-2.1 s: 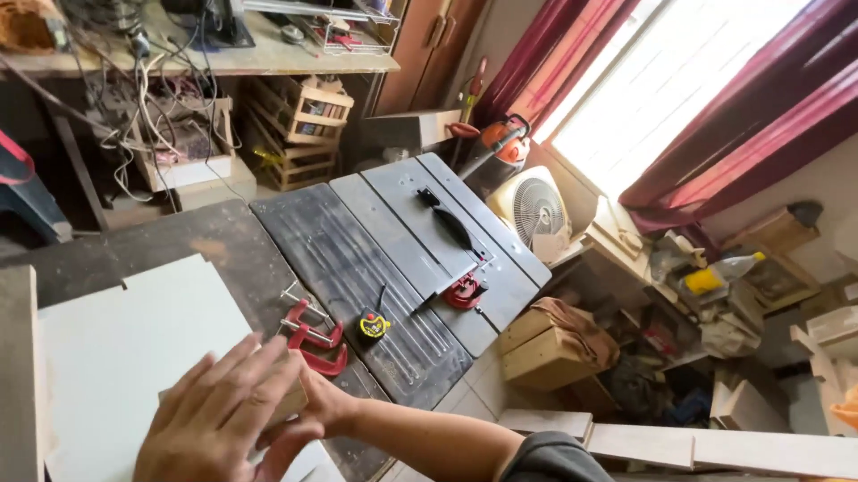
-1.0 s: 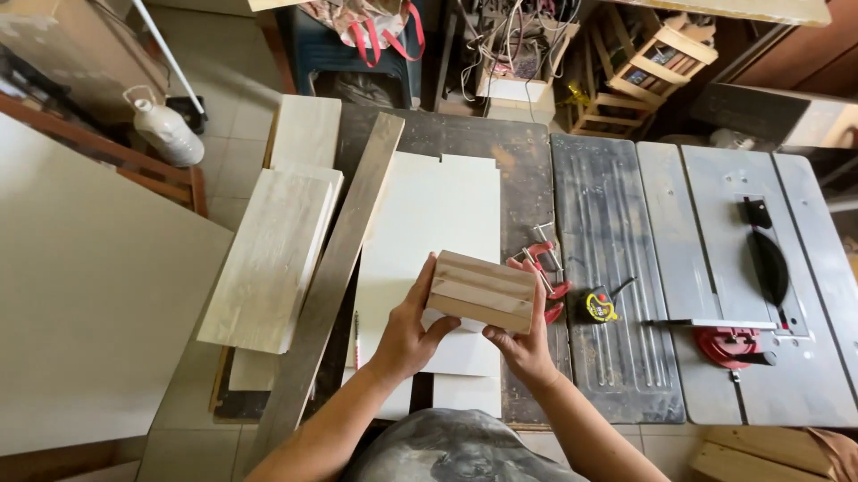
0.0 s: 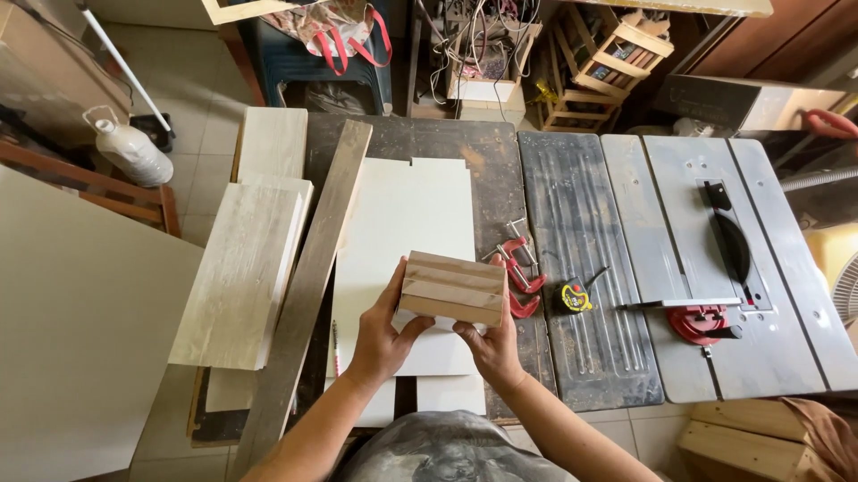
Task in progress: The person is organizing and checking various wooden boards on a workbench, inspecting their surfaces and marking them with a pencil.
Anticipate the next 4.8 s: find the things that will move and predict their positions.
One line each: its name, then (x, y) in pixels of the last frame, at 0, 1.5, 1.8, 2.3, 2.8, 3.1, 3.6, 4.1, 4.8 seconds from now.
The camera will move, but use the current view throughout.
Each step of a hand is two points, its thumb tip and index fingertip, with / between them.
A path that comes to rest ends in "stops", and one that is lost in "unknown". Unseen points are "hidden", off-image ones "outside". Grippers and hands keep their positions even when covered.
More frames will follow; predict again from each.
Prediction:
left hand: (434, 320)/(403, 262) (431, 320)/(397, 268) (429, 317)/(397, 266) (429, 331)/(401, 269) (413, 326)/(402, 283) (411, 326)/(401, 284) (416, 336)/(399, 283) (434, 322)/(407, 257) (435, 320)/(405, 254)
right hand: (451, 323)/(489, 265) (458, 322)/(464, 298) (458, 321)/(464, 298) (447, 330)/(462, 304) (446, 329)/(460, 303) (447, 330)/(459, 305) (446, 331)/(461, 302) (447, 325)/(511, 259) (451, 320)/(512, 259)

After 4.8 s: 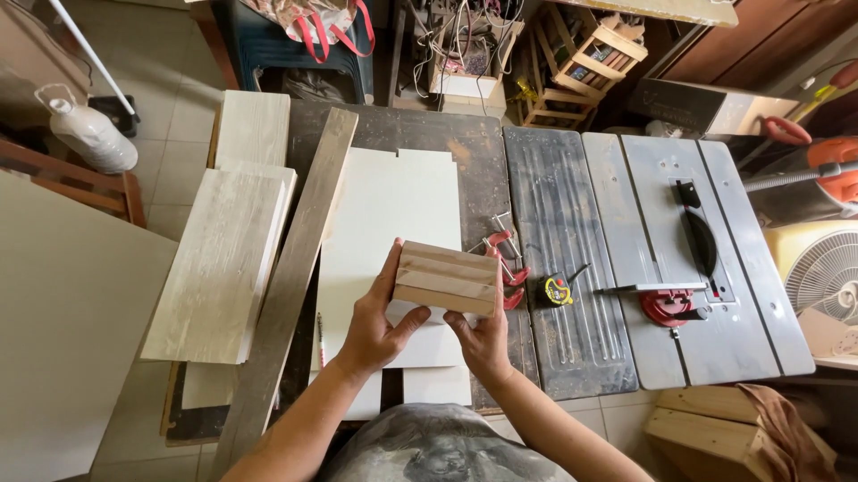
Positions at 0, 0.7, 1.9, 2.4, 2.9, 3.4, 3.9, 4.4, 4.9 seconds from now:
stack of short wooden boards: (445, 280) (444, 280) (445, 281) (444, 279) (444, 282) (424, 272) (453, 265) (427, 275) (423, 272)
left hand: (428, 311)/(398, 245) (428, 310)/(396, 245) (426, 308)/(391, 246) (428, 307)/(395, 245) (422, 316)/(388, 262) (416, 316)/(387, 265) (400, 301)/(410, 247) (371, 293)/(383, 237) (381, 293)/(352, 241)
right hand: (444, 311)/(504, 251) (441, 310)/(500, 252) (445, 311)/(491, 257) (443, 310)/(496, 253) (442, 316)/(469, 273) (429, 305)/(432, 272) (482, 303)/(501, 243) (464, 311)/(490, 258) (465, 304)/(480, 272)

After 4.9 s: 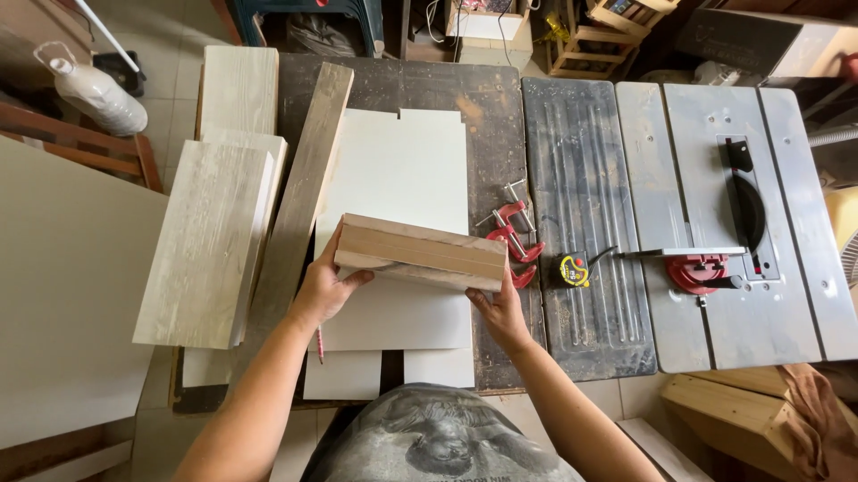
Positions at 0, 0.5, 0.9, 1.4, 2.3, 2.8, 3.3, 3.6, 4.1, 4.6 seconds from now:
stack of short wooden boards: (421, 254) (421, 256) (423, 257) (416, 259) (385, 258) (393, 263) stops
long dark wooden plank: (295, 221) (295, 221) (295, 221) (295, 221) (295, 221) (295, 221) (295, 221) (276, 258) (296, 279) (311, 282)
red pencil: (320, 343) (320, 343) (320, 343) (320, 343) (320, 343) (310, 314) (296, 325) (288, 332) (273, 343) (273, 343)
left hand: (376, 277)/(344, 221) (381, 281)/(346, 228) (377, 278)/(339, 224) (363, 283)/(324, 235) (308, 310)/(277, 273) (323, 337)/(307, 331) (283, 361)/(257, 352) (273, 390)/(232, 367) (315, 419)/(296, 377) (337, 410)/(313, 349)
right hand: (467, 289)/(484, 254) (472, 287)/(498, 245) (473, 287)/(497, 243) (467, 284)/(472, 252) (394, 304)/(396, 230) (399, 296)/(395, 231) (398, 296)/(393, 231) stops

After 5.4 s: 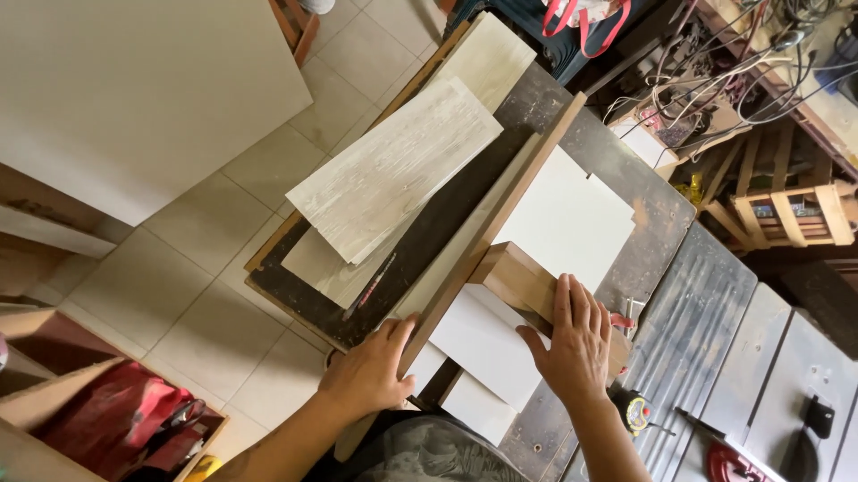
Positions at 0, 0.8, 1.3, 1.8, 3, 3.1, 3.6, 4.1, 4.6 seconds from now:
stack of short wooden boards: (539, 301) (549, 311) (558, 310) stops
left hand: (410, 385)/(417, 314) (427, 359)/(432, 299) (438, 339)/(449, 283) (451, 318)/(475, 248) stops
right hand: (519, 326)/(563, 276) (565, 376)/(619, 315) (590, 370)/(618, 328) (626, 359)/(620, 335) (634, 350)/(621, 322) (632, 349)/(618, 321) (639, 350)/(628, 320) (641, 350)/(621, 332) (631, 354)/(620, 333)

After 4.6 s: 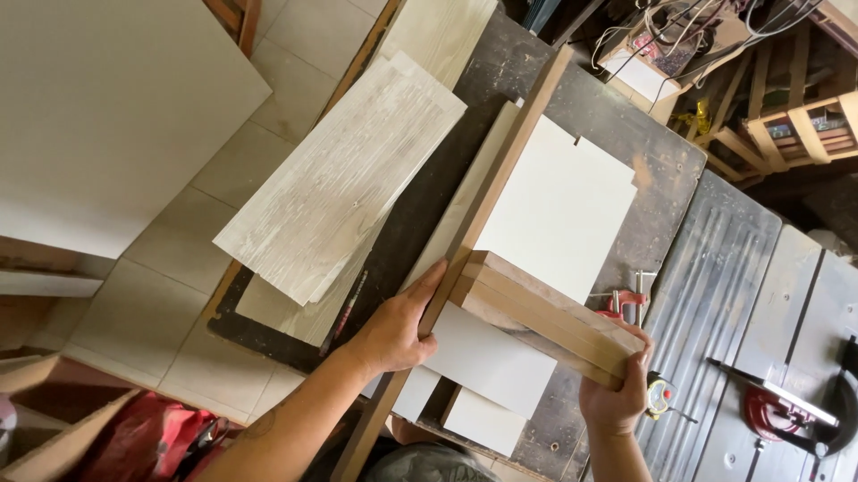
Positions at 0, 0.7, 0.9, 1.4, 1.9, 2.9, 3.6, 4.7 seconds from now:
stack of short wooden boards: (547, 319) (548, 320) (547, 320) (550, 320) (541, 317) (541, 319) (562, 301) (531, 283)
long dark wooden plank: (456, 265) (455, 263) (455, 264) (451, 273) (463, 251) (453, 239) (454, 259) (454, 279)
right hand: (636, 355)/(622, 331) (664, 361)/(625, 324) (657, 354)/(627, 328) (667, 360)/(625, 329) (684, 375)/(634, 321) (555, 373)/(599, 303) (523, 318)/(607, 261) (521, 336)/(560, 286)

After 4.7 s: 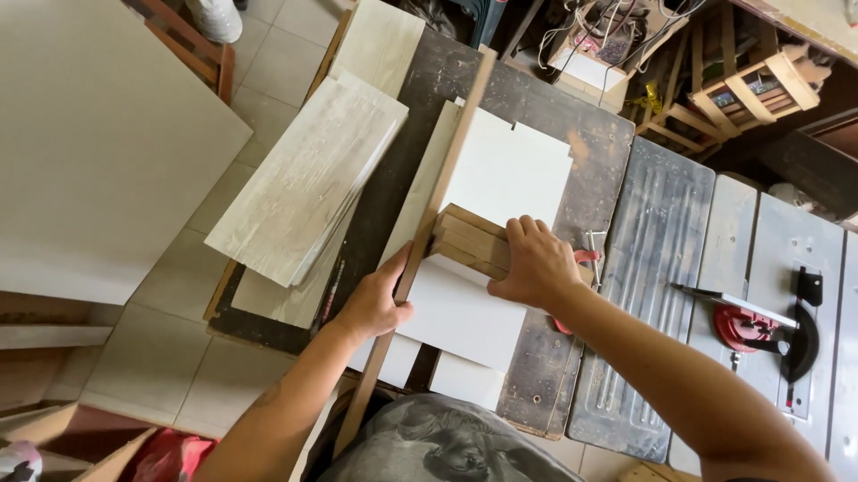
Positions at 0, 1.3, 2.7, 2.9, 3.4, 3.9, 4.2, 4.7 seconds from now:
stack of short wooden boards: (485, 248) (509, 265) stops
left hand: (409, 303)/(413, 239) (406, 307)/(404, 246) (432, 280)/(418, 211) (436, 275)/(421, 211) (432, 276)/(419, 208) (431, 280)/(417, 208) stops
right hand: (484, 294)/(511, 246) (591, 274)/(566, 256) (594, 269)/(570, 254) (595, 268)/(571, 251) (599, 268)/(571, 252) (601, 266)/(571, 252) (597, 267)/(572, 256) (595, 264)/(560, 251)

